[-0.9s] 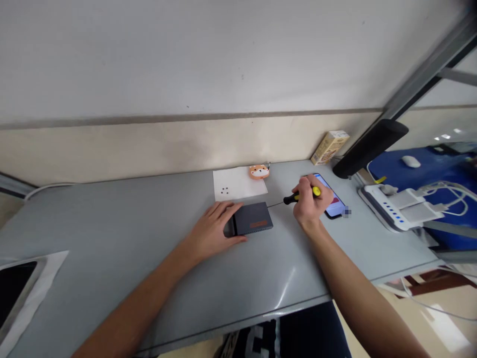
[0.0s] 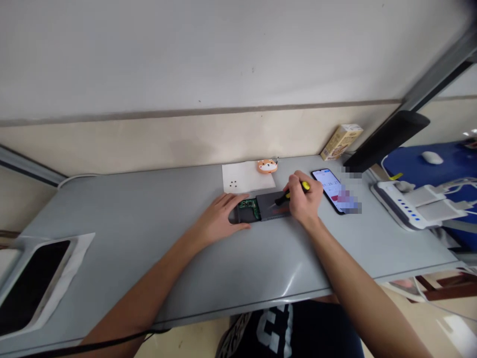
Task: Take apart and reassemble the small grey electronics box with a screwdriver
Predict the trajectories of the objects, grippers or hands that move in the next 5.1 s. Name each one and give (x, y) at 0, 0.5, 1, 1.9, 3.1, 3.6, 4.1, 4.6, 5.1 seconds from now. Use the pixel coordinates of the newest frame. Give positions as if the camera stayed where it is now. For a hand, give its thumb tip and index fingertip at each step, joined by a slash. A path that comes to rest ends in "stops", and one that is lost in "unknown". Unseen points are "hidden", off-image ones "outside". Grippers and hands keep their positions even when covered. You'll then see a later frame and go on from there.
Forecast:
black and yellow screwdriver: (287, 196) (293, 193) (286, 194) (286, 195) (284, 196) (275, 203) (279, 193) (297, 176) (297, 177)
grey box cover with orange lettering: (273, 206) (284, 202) (280, 200) stops
left hand: (249, 226)/(249, 196) (248, 223)/(250, 199) (248, 224)/(250, 199) (248, 224)/(250, 200) (248, 224)/(251, 200) (246, 229)/(249, 204) (245, 213)/(246, 215) (254, 183)/(253, 184) (258, 181)/(257, 180)
right hand: (292, 177)/(288, 195) (302, 173)/(296, 190) (295, 176)/(290, 192) (293, 177)/(289, 193) (292, 178)/(287, 195) (271, 188)/(268, 204) (289, 172)/(281, 188) (310, 164)/(299, 171) (311, 164)/(301, 170)

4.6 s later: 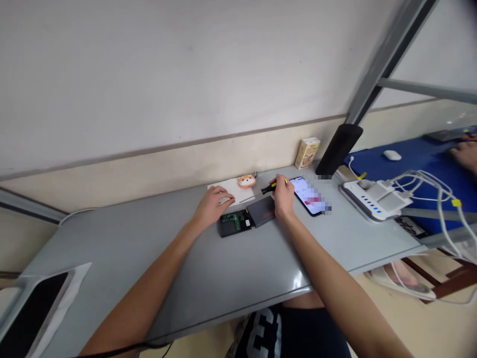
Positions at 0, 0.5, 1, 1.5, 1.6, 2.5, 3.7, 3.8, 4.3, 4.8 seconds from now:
black and yellow screwdriver: (268, 188) (268, 189) (269, 189) (270, 191) (270, 190) (270, 189) (271, 184) (269, 184) (261, 187) (257, 190)
dark grey box base: (235, 225) (235, 225) (236, 221) (231, 222) (233, 222) (222, 218) (222, 218) (222, 218) (222, 220) (219, 221)
green circuit board: (238, 221) (238, 221) (238, 221) (235, 220) (236, 221) (252, 244) stops
left hand: (233, 199)/(233, 200) (237, 197)/(238, 195) (240, 228)/(239, 204) (240, 229)/(236, 202) (242, 230)/(238, 202) (256, 250)/(255, 225) (217, 219)/(225, 216) (215, 219)/(225, 218) (213, 220)/(223, 220) (213, 219)/(221, 219)
right hand: (277, 176)/(270, 183) (278, 177)/(271, 183) (278, 177)/(273, 184) (281, 179)/(275, 184) (281, 179)/(275, 184) (281, 178)/(276, 184) (279, 175)/(275, 180) (279, 176)/(274, 180) (270, 174)/(266, 180) (263, 176)/(259, 184)

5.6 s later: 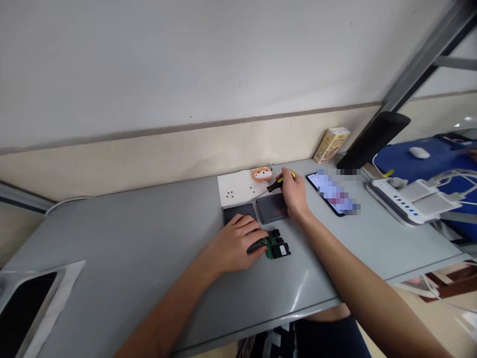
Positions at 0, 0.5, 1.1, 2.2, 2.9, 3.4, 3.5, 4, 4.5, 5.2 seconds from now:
black and yellow screwdriver: (275, 185) (278, 184) (289, 178) (293, 176) (310, 177) (299, 247) (299, 249) (263, 198) (263, 210) (260, 214)
green circuit board: (275, 245) (271, 244) (271, 244) (271, 244) (271, 244) (269, 245) (268, 245) (243, 199) (243, 212) (242, 215)
small grey end cap: (256, 246) (214, 211) (217, 213) (217, 213) (217, 211) (208, 211) (207, 213) (212, 215) stops
left hand: (267, 248)/(270, 240) (221, 205)/(218, 211) (225, 209)/(218, 217) (225, 208)/(218, 217) (224, 206)/(219, 218) (216, 212)/(211, 218) (215, 215)/(214, 219) (218, 215)/(221, 215) stops
right hand: (284, 169)/(278, 179) (289, 168)/(282, 177) (302, 164)/(295, 171) (301, 164)/(299, 171) (297, 169)/(300, 180) (277, 266)/(273, 240) (278, 268)/(272, 244) (251, 211)/(252, 200) (253, 221)/(251, 214) (251, 227)/(249, 216)

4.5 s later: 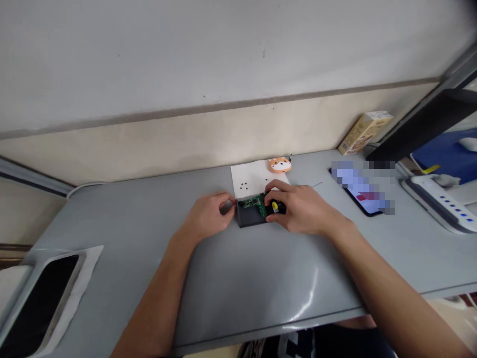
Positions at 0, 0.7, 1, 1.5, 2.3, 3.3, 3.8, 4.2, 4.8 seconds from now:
black and yellow screwdriver: (282, 204) (279, 208) (286, 199) (307, 173) (296, 175) (304, 174) (297, 181) (297, 182) (294, 193)
dark grey box base: (253, 213) (253, 213) (253, 213) (262, 212) stops
left hand: (233, 206)/(236, 207) (234, 208)/(237, 209) (232, 203)/(235, 205) (265, 220)/(270, 198) (266, 220)/(270, 200) (262, 211)/(259, 204) (260, 205)/(261, 205) (260, 208)/(263, 202) (265, 220)/(269, 199)
right hand: (271, 215)/(268, 207) (269, 221)/(265, 210) (273, 203)/(266, 196) (319, 152)/(304, 169) (303, 158)/(295, 173) (320, 154)/(309, 169) (311, 157)/(302, 173) (308, 158)/(300, 176) (303, 168)/(296, 189)

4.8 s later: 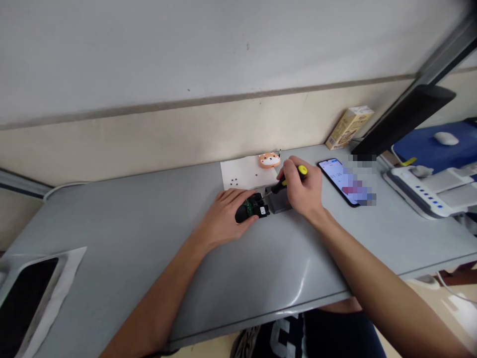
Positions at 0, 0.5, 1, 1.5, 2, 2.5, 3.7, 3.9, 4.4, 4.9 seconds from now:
black and yellow screwdriver: (280, 186) (278, 186) (270, 184) (264, 182) (268, 179) (267, 179) (274, 178) (273, 170) (277, 170) (274, 166)
left hand: (254, 215)/(258, 194) (254, 215)/(259, 195) (255, 215)/(255, 206) stops
right hand: (287, 161)/(281, 182) (283, 164)/(278, 186) (269, 156)/(270, 177) (256, 157)/(261, 177) (264, 158)/(269, 175) (265, 156)/(268, 174) (273, 151)/(277, 163) (280, 139)/(269, 158) (283, 139)/(272, 159) (281, 141)/(266, 160)

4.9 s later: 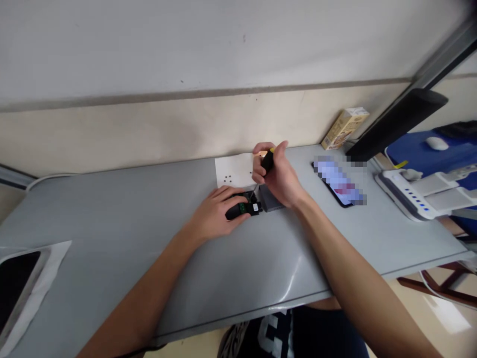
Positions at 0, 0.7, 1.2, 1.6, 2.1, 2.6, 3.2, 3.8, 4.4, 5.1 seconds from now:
black and yellow screwdriver: (266, 165) (263, 170) (268, 167) (265, 175) (262, 174) (263, 173) (267, 170) (266, 162) (265, 173) (267, 171)
right hand: (274, 140)/(259, 158) (276, 138)/(263, 157) (277, 138)/(269, 161) (268, 150)/(270, 163) (272, 147)/(269, 160) (270, 146)/(273, 159) (262, 152)/(267, 166) (279, 137)/(261, 147) (280, 138)/(272, 156) (272, 147)/(270, 164)

